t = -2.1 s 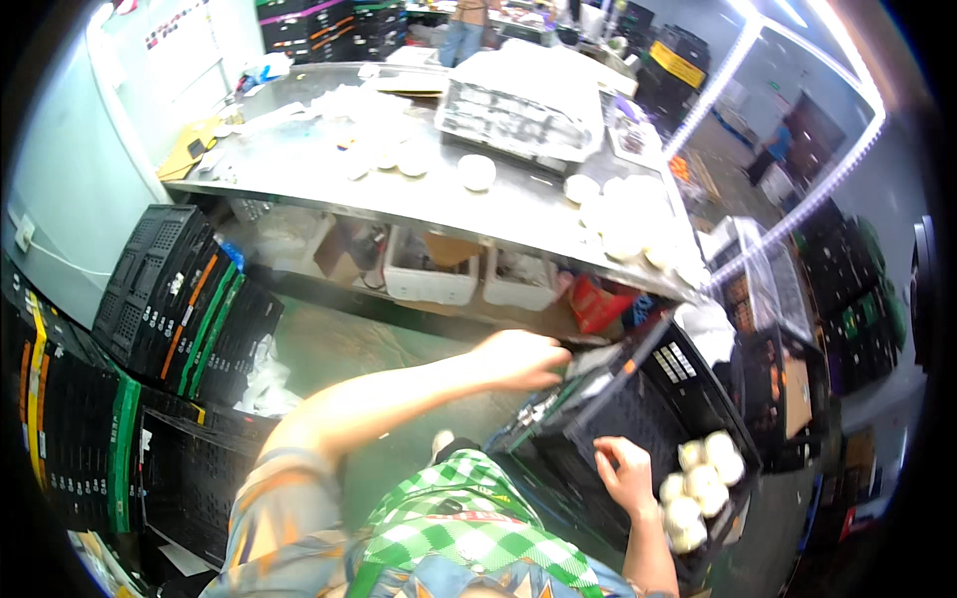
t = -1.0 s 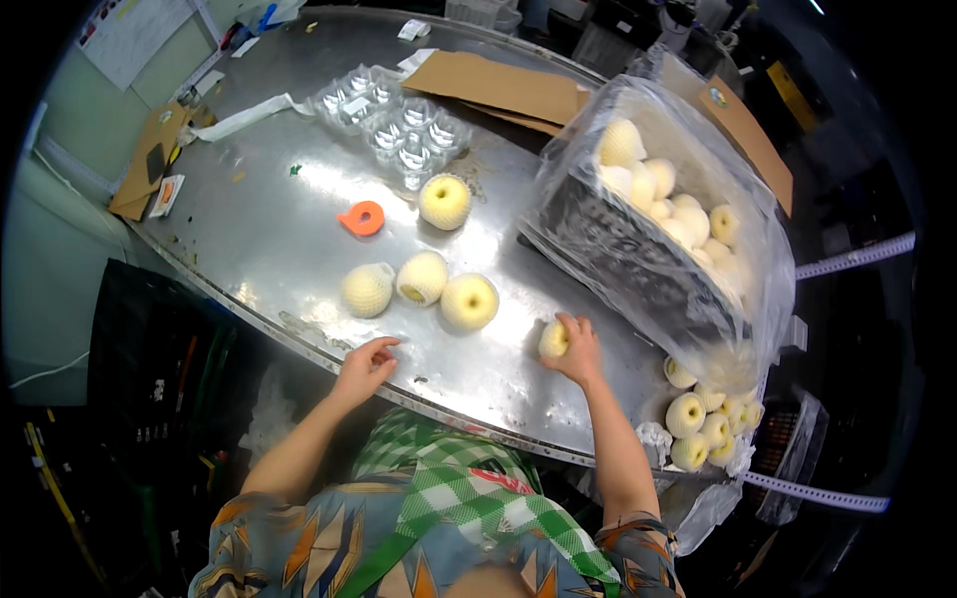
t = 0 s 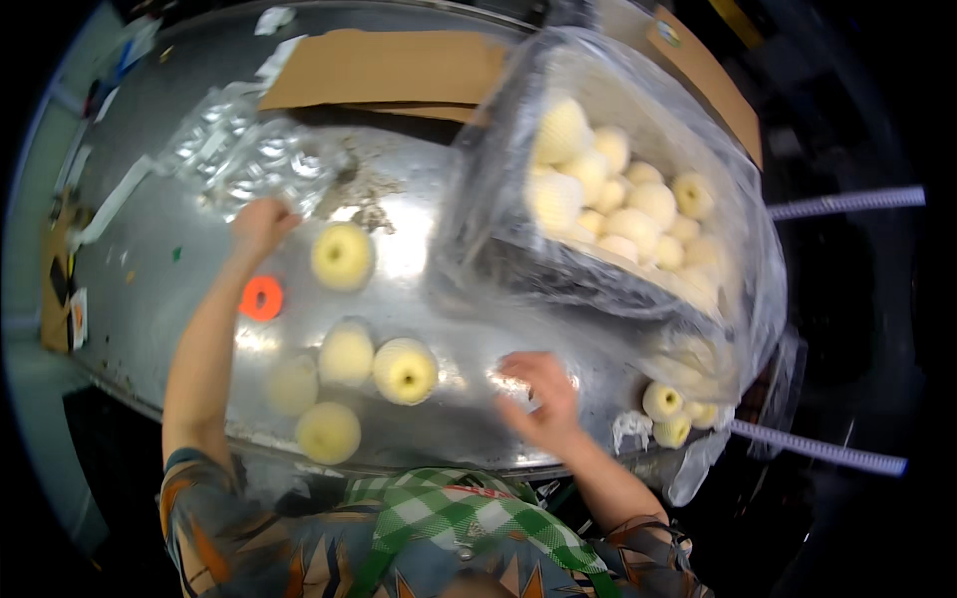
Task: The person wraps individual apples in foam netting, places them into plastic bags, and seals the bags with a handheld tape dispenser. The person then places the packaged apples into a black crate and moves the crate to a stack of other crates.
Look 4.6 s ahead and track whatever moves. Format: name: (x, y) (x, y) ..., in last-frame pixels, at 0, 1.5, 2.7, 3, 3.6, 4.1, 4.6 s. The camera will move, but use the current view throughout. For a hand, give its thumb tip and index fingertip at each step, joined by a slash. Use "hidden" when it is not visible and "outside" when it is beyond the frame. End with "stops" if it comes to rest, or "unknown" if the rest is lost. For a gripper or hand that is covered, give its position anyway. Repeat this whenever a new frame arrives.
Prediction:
clear plastic clamshell box: (277, 176) (546, 405) (507, 384) (509, 381) (480, 372) (514, 383) (514, 383)
apple in foam net: hidden (642, 385) (588, 444) (584, 447) (583, 448) (563, 458) (564, 469)
left hand: (299, 221)/(285, 223) (564, 481)/(579, 463) (497, 424)/(462, 411) (497, 411)/(473, 396) (447, 408)/(421, 395) (584, 487)/(552, 447) (580, 485)/(538, 453)
right hand: (499, 398)/(503, 377) (640, 408)/(658, 374) (623, 449)/(589, 418) (613, 447)/(582, 422) (620, 433)/(576, 430) (599, 453)/(573, 437) (585, 500)/(575, 449)

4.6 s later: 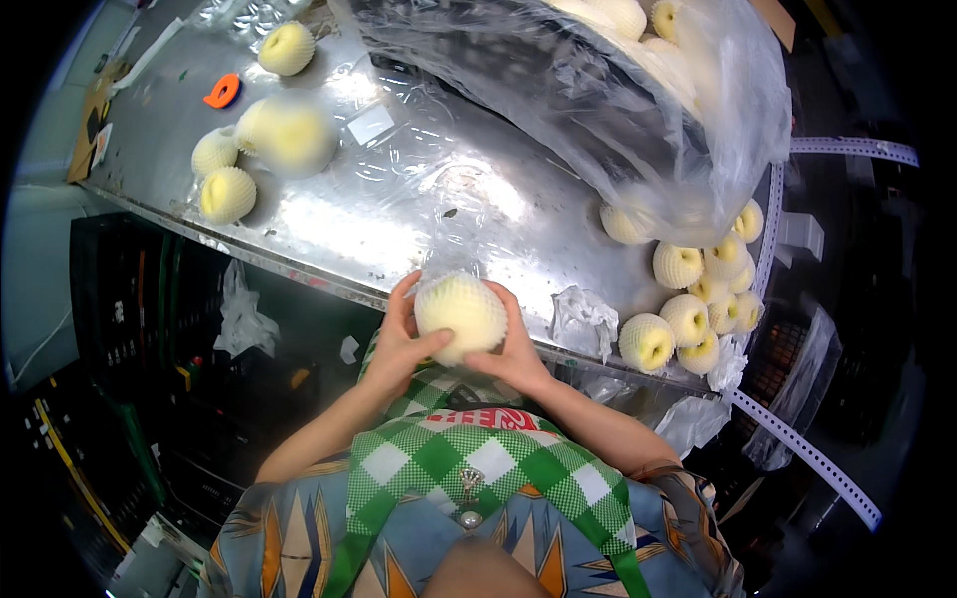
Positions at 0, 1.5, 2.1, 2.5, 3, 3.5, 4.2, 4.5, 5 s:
apple in foam net: (459, 317) (449, 282) stops
apple in foam net: (725, 257) (717, 244) (524, 316) (510, 349) (507, 331) (491, 307) (406, 219) (402, 234) (394, 241)
left hand: (456, 330)/(422, 272) (445, 318)/(431, 251) (537, 368)/(523, 274) (509, 390)/(508, 304) (502, 369)/(505, 282) (494, 339)/(483, 261) (350, 230)/(358, 215) (353, 202)/(360, 200) (341, 190)/(346, 174)
right hand: (461, 359)/(477, 287) (706, 247)/(743, 244) (530, 339)/(543, 284) (508, 386)/(523, 306) (525, 380)/(547, 271) (484, 348)/(504, 261) (411, 252)/(399, 172) (420, 259)/(381, 208) (399, 267)/(370, 221)

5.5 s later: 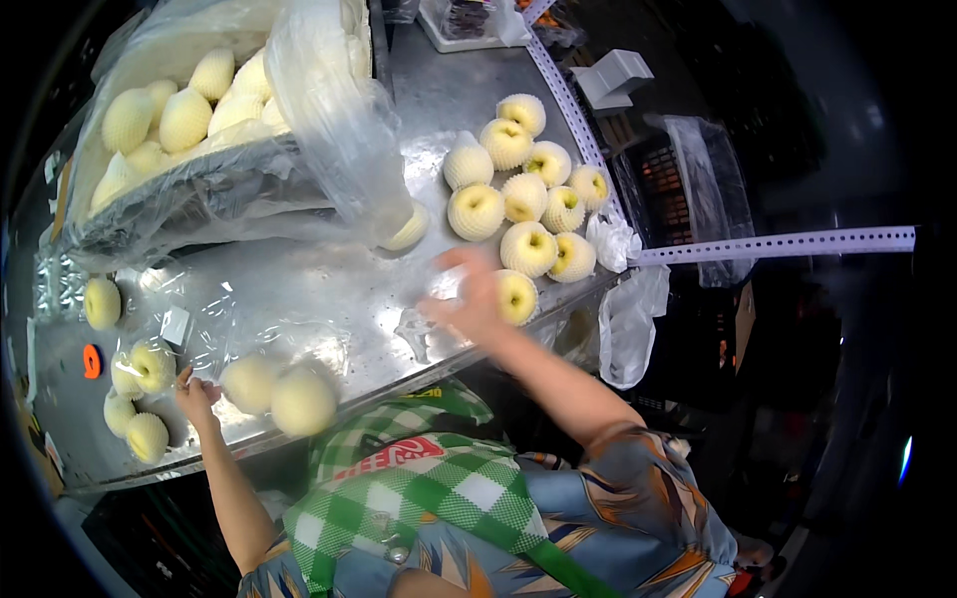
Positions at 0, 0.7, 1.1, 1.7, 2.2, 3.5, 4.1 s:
apple in foam net: (570, 257) (600, 261) (338, 339) (312, 362) (317, 357) (319, 349) (313, 354)
left hand: (195, 377)/(191, 365) (289, 399)/(248, 380) (337, 418)/(311, 379) (321, 431)/(325, 421) (318, 439)/(292, 411) (319, 435)/(316, 382) (330, 434)/(320, 401)
right hand: (427, 307)/(440, 260) (594, 261)/(596, 226) (350, 350)/(315, 309) (336, 367)/(281, 359) (347, 356)/(285, 355) (340, 374)/(294, 352) (333, 381)/(291, 350)

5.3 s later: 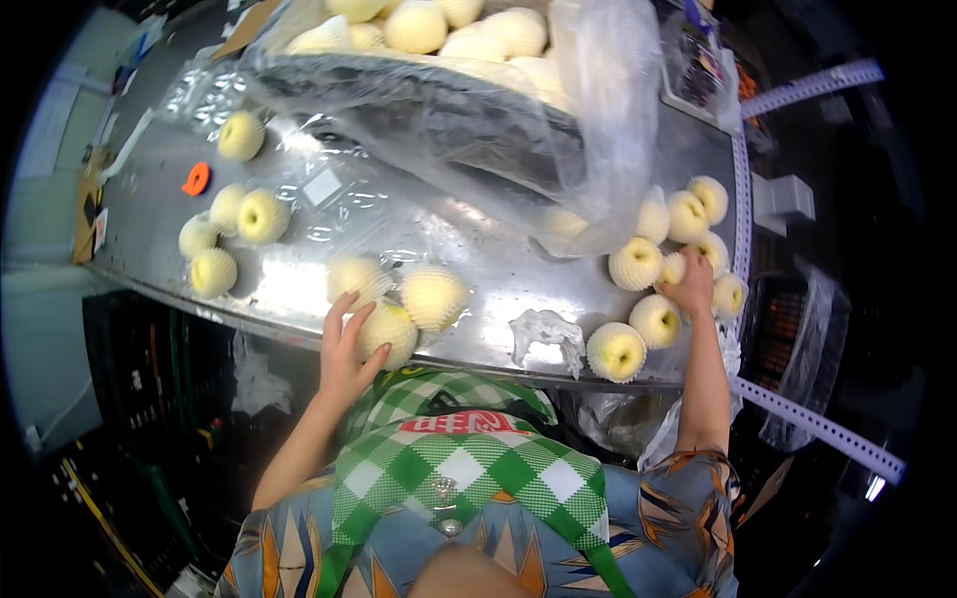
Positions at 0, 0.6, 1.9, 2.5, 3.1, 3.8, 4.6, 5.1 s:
clear plastic clamshell box: (362, 239) (362, 239) (362, 239) (362, 239) (365, 237) (342, 247) (332, 218) (335, 232)
apple in foam net: (434, 298) (434, 298) (434, 298) (434, 298) (434, 298) (434, 298) (388, 296) (383, 298)
apple in foam net: (674, 269) (502, 327) (410, 258) (393, 250) (404, 249) (404, 249) (374, 241) (354, 246)
left hand: (381, 347)/(371, 305) (477, 376)/(459, 296) (366, 321)/(349, 275) (375, 271)/(361, 232) (314, 227)/(311, 224) (297, 228)/(277, 208) (375, 267)/(386, 232) (257, 235)/(264, 236)
right hand: (663, 282)/(683, 249) (506, 342)/(515, 281) (402, 291)/(413, 226) (385, 252)/(427, 216) (418, 297)/(446, 226) (387, 269)/(413, 219) (391, 326)/(376, 281) (379, 251)/(388, 211)

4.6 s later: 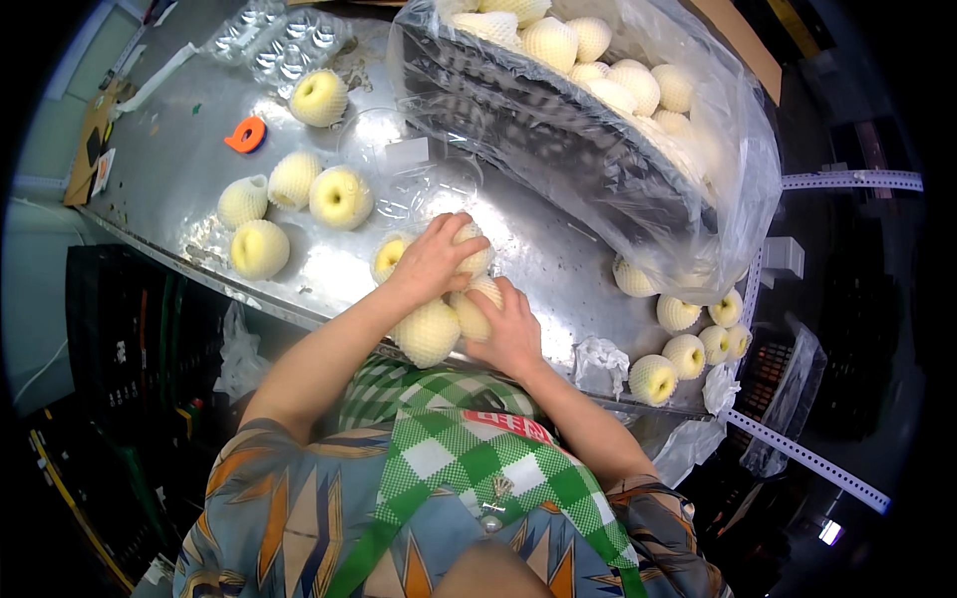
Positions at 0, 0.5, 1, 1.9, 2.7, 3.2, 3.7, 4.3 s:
clear plastic clamshell box: (426, 217) (424, 231) (429, 259) (432, 285) (426, 273) (424, 271) (421, 269) (432, 249)
apple in foam net: (426, 332) (426, 332) (426, 332) (402, 322) (413, 319) (418, 329) (434, 314) (452, 296)
apple in foam net: (477, 308) (476, 310) (476, 310) (471, 311) (466, 279) (466, 281) (466, 275) (471, 233)
apple in foam net: (468, 250) (456, 253) (456, 253) (449, 252) (435, 224) (432, 227) (428, 226) (418, 206)
left hand: (464, 276)/(486, 245) (345, 219)/(349, 221) (343, 210)/(371, 202) (359, 238)/(388, 227) (438, 293)/(432, 224) (456, 317)/(477, 248) (461, 306)/(475, 245) (472, 294)/(490, 245)
right hand: (471, 338)/(469, 292) (485, 264)/(499, 226) (461, 253)/(460, 224) (480, 347)/(475, 333) (508, 281)/(485, 293) (488, 304)/(476, 305) (452, 313)/(445, 314) (471, 273)/(469, 275)

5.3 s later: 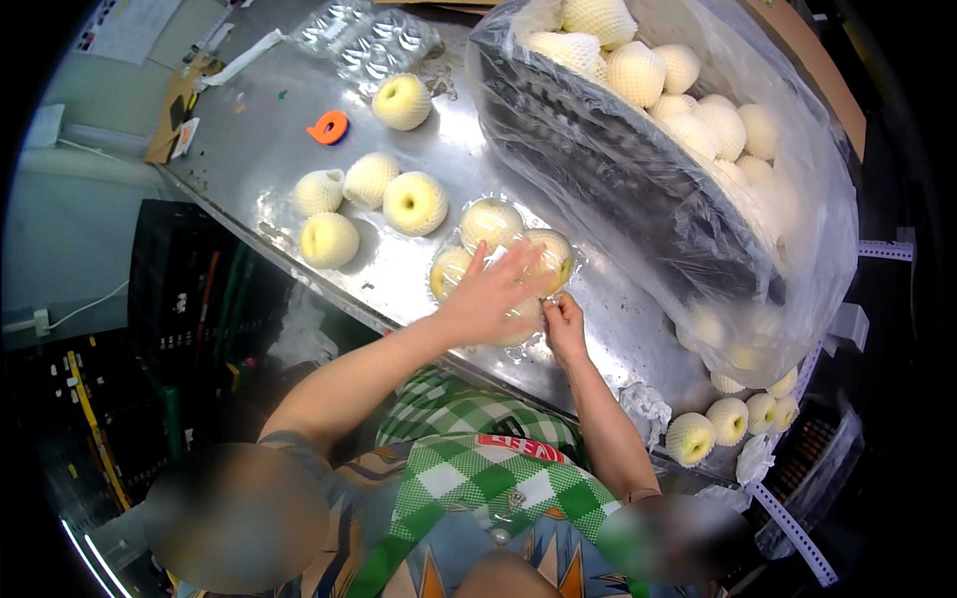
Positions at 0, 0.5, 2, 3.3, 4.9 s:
orange tape dispenser: (329, 127) (331, 125) (542, 278) (578, 341) (573, 341)
left hand: (521, 310)/(540, 270) (342, 147)/(339, 122) (531, 310)/(550, 289) (541, 339)/(553, 322) (517, 303)/(514, 298)
right hand: (542, 298)/(539, 301) (554, 306)/(554, 313) (542, 319)/(549, 288) (567, 367)/(582, 354) (568, 346)/(575, 352)

